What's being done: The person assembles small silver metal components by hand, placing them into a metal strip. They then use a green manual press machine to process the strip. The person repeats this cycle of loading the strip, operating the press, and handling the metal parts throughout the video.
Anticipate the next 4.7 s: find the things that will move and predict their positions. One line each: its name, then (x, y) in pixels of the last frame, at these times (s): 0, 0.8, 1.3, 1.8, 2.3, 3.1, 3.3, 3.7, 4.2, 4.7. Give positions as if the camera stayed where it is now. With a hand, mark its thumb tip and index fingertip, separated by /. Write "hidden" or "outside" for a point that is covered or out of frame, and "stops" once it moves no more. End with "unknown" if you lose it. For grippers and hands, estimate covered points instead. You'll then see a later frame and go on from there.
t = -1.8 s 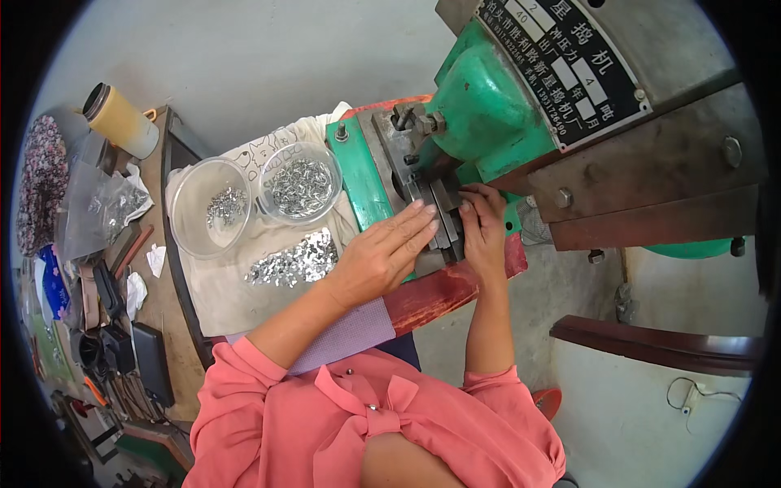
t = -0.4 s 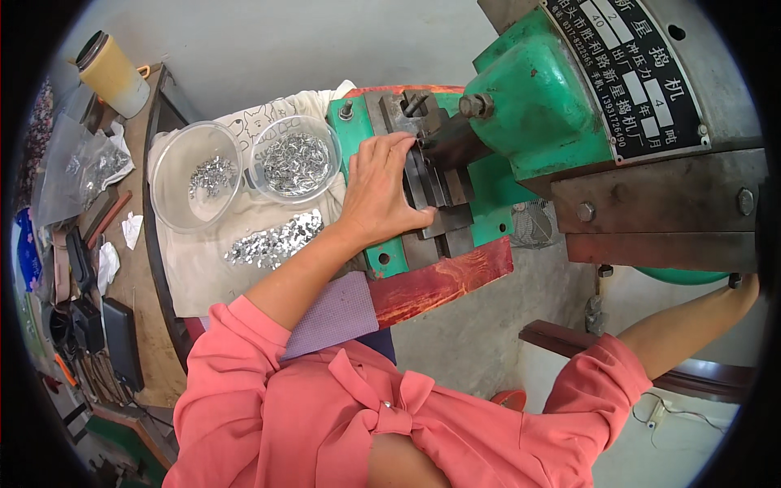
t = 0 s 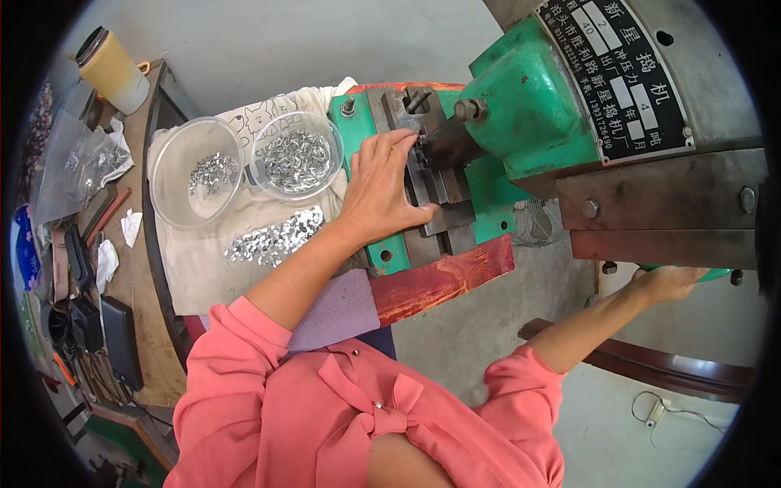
slotted metal die strip: hidden hidden hidden hidden hidden hidden hidden (440, 238) (390, 314) (280, 291)
flat metal cover strip: (432, 181) (433, 181) (435, 189) (435, 219) (437, 222) (437, 222) (438, 223) (444, 235) (390, 314) (272, 291)
green press handwheel: (689, 271) (683, 276) (682, 270) (688, 264) (655, 238) stops
steel sliding die holder: (439, 184) (440, 184) (441, 191) (431, 221) stops
left hand: (424, 206)/(413, 136) (424, 208)/(411, 136) (425, 215)/(412, 144) (421, 258)/(411, 185) (418, 266)/(404, 179) (431, 270)/(419, 177) (423, 266)/(420, 177) (399, 260)/(401, 200) (345, 303)/(361, 261) (251, 306)/(251, 290)
right hand: (701, 253)/(702, 244) (718, 246)/(722, 241) (720, 248)/(722, 243) (717, 252)/(711, 240) (609, 253)/(614, 252) (454, 236)/(462, 234) (428, 262)/(455, 261) (436, 272)/(452, 280) (408, 335)/(410, 327) (307, 294)/(313, 291)

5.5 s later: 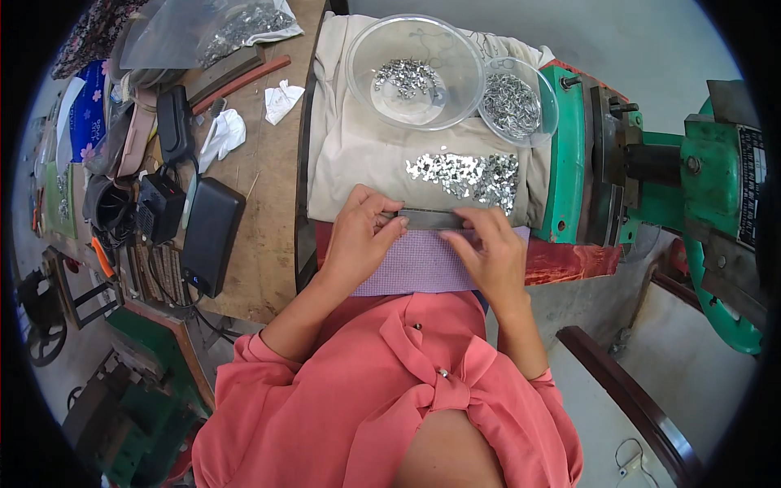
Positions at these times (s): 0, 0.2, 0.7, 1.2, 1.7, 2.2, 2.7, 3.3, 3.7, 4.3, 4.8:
flat metal cover strip: (427, 218) (420, 216) (449, 251) stops
left hand: (398, 221)/(397, 209) (400, 227)/(399, 204) (395, 231)/(399, 201) (401, 217)/(401, 205) (390, 201)/(387, 196) (399, 195)/(396, 192) (427, 208)/(424, 203) (361, 191)/(364, 185) (256, 152)/(252, 146) (344, 181)/(342, 180) (404, 224)/(399, 210)
right hand: (446, 233)/(461, 219) (437, 231)/(445, 215) (460, 261)/(466, 247) (457, 257)/(462, 244) (456, 252)/(460, 240) (450, 232)/(452, 219) (433, 217)/(431, 212) (434, 219)/(430, 211) stops

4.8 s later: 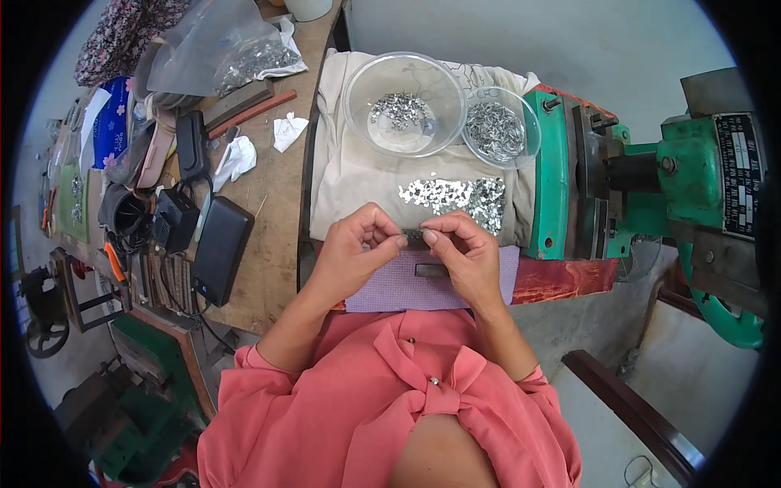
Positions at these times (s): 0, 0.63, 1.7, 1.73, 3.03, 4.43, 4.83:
left hand: (398, 244)/(394, 231) (412, 244)/(410, 230) (422, 233)/(425, 232) (422, 233)/(425, 232) (145, 73)/(147, 61) (379, 252)/(387, 227) (377, 251)/(381, 229)
right hand: (424, 235)/(420, 227) (423, 236)/(421, 227) (436, 237)/(431, 226) (436, 237)/(430, 225) (463, 257)/(457, 244) (447, 259)/(452, 239) (424, 253)/(425, 229)

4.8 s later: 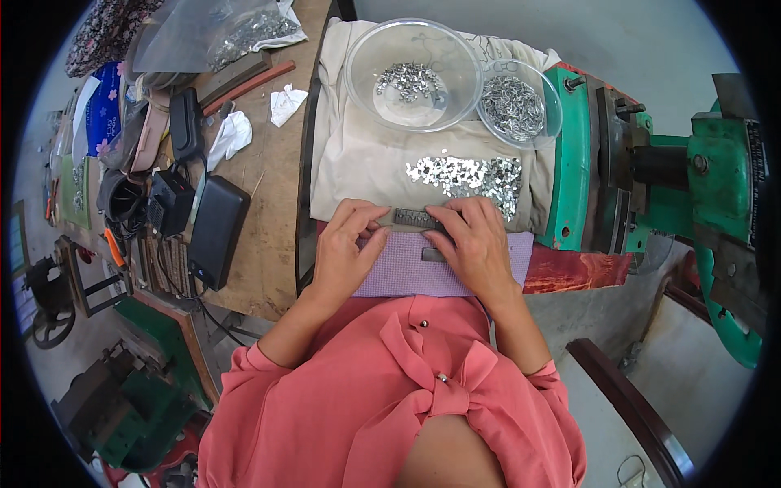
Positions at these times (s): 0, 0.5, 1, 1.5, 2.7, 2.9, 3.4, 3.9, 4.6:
slotted metal die strip: (422, 220) (422, 221) (433, 259) (492, 187) (389, 183) (380, 209) (377, 242) (443, 258) (437, 249)
flat metal cover strip: (437, 255) (437, 255) (437, 255) (437, 255) (437, 255) (437, 255) (452, 257) (518, 256) (528, 260)
left hand: (381, 232)/(386, 209) (384, 225)/(389, 211) (419, 238)/(435, 252) (448, 177)/(468, 183) (335, 190)/(364, 187) (336, 215)/(361, 214) (347, 234)/(364, 241) (421, 248)/(428, 253) (410, 189)/(407, 179)
right hand: (432, 236)/(434, 210) (435, 235)/(436, 214) (456, 272)/(456, 249) (512, 255)/(545, 219) (481, 230)/(486, 225) (465, 135)/(470, 127) (458, 272)/(463, 252) (518, 266)/(525, 255) (448, 201)/(450, 192)

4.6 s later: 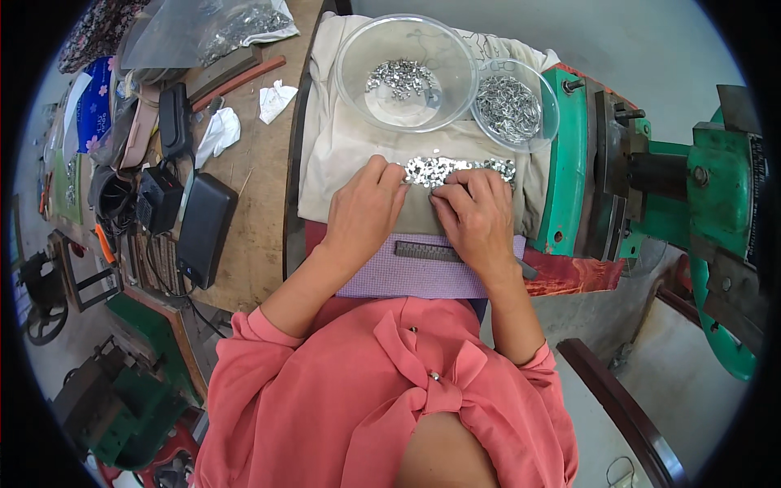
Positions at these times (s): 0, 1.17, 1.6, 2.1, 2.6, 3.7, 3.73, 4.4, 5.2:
left hand: (402, 189)/(399, 178) (402, 213)/(397, 206) (393, 247)/(388, 240) (398, 254)/(396, 244) (382, 229)/(377, 212) (485, 137)/(493, 126) (486, 136)/(496, 124) (391, 256)/(393, 242) (403, 255)/(403, 245)
right hand: (440, 202)/(443, 193) (437, 233)/(441, 225) (439, 204)/(442, 195) (434, 202)/(436, 193) (422, 252)/(427, 245) (432, 207)/(437, 200) (432, 207)/(437, 200) (434, 258)/(436, 251) (440, 212)/(444, 205)

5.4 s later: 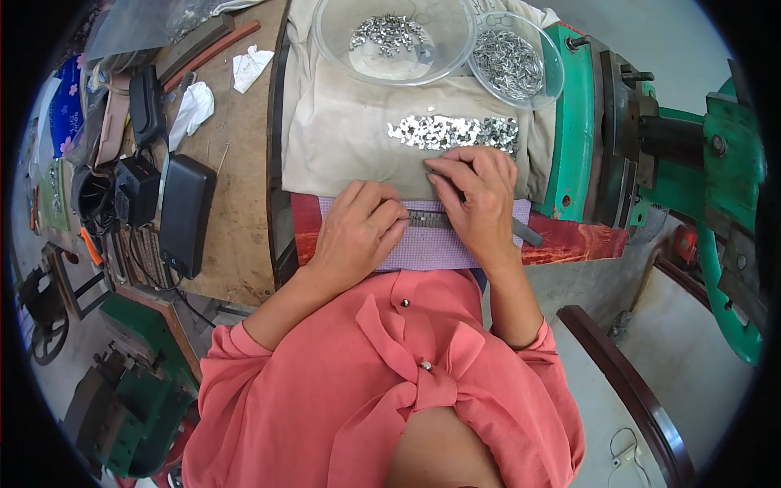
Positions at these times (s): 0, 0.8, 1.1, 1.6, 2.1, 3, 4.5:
left hand: (400, 225)/(400, 213) (399, 225)/(397, 215) (398, 228)/(397, 212) (393, 230)/(390, 215) (408, 226)/(407, 215) (420, 223)/(416, 216) (430, 231)/(425, 211)
right hand: (436, 179)/(440, 171) (437, 181)/(441, 174) (424, 215)/(426, 206) (443, 177)/(447, 169) (448, 172)/(453, 162) (458, 170)/(462, 158) (449, 221)/(456, 213)

